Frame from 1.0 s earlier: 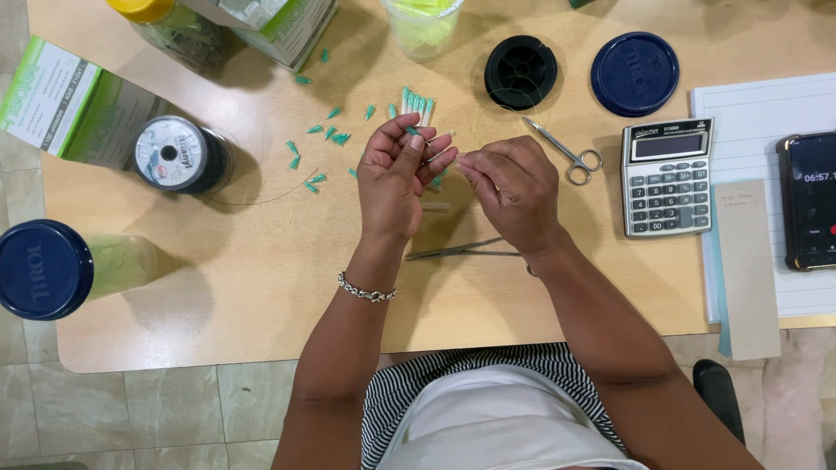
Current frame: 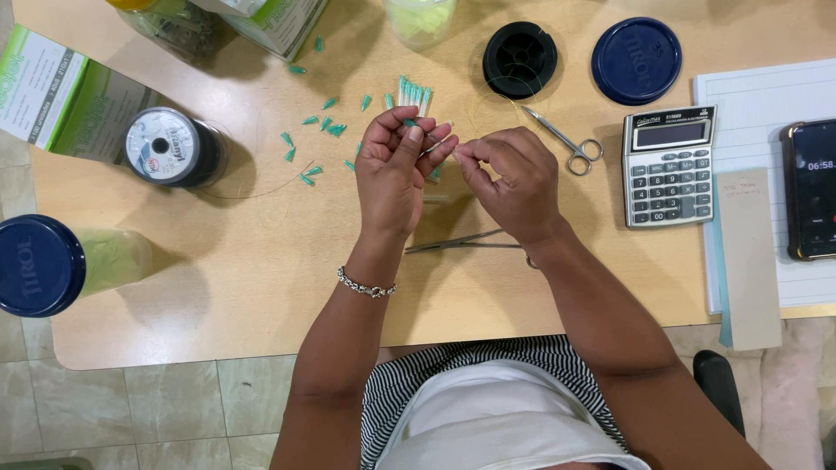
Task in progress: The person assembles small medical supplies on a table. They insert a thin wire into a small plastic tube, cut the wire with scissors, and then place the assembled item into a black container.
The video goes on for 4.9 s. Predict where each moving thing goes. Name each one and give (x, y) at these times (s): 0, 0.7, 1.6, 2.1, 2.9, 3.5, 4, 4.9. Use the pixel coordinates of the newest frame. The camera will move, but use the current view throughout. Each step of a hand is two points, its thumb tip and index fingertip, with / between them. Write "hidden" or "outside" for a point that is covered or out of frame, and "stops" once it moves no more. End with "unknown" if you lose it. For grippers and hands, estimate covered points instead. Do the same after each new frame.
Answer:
needle with green plastic hub: (417, 128) (418, 130) (407, 125) (408, 124) (429, 132) (414, 126) (473, 166) (477, 175)
thin wire strand: (472, 117) (474, 118) (473, 108) (475, 134) (468, 150) (461, 152) (479, 147) (484, 144)
left hand: (415, 128)/(416, 111) (416, 128)/(416, 112) (404, 124)/(397, 101) (404, 124)/(393, 100) (422, 130)/(412, 107) (409, 126)/(393, 103) (472, 166)/(468, 150) (477, 174)/(479, 164)
right hand: (461, 148)/(463, 150) (461, 147)/(463, 150) (461, 157)/(477, 134) (464, 151)/(470, 152) (464, 153)/(468, 151) (467, 154)/(473, 151) (478, 149)/(483, 140) (497, 132)/(497, 130)

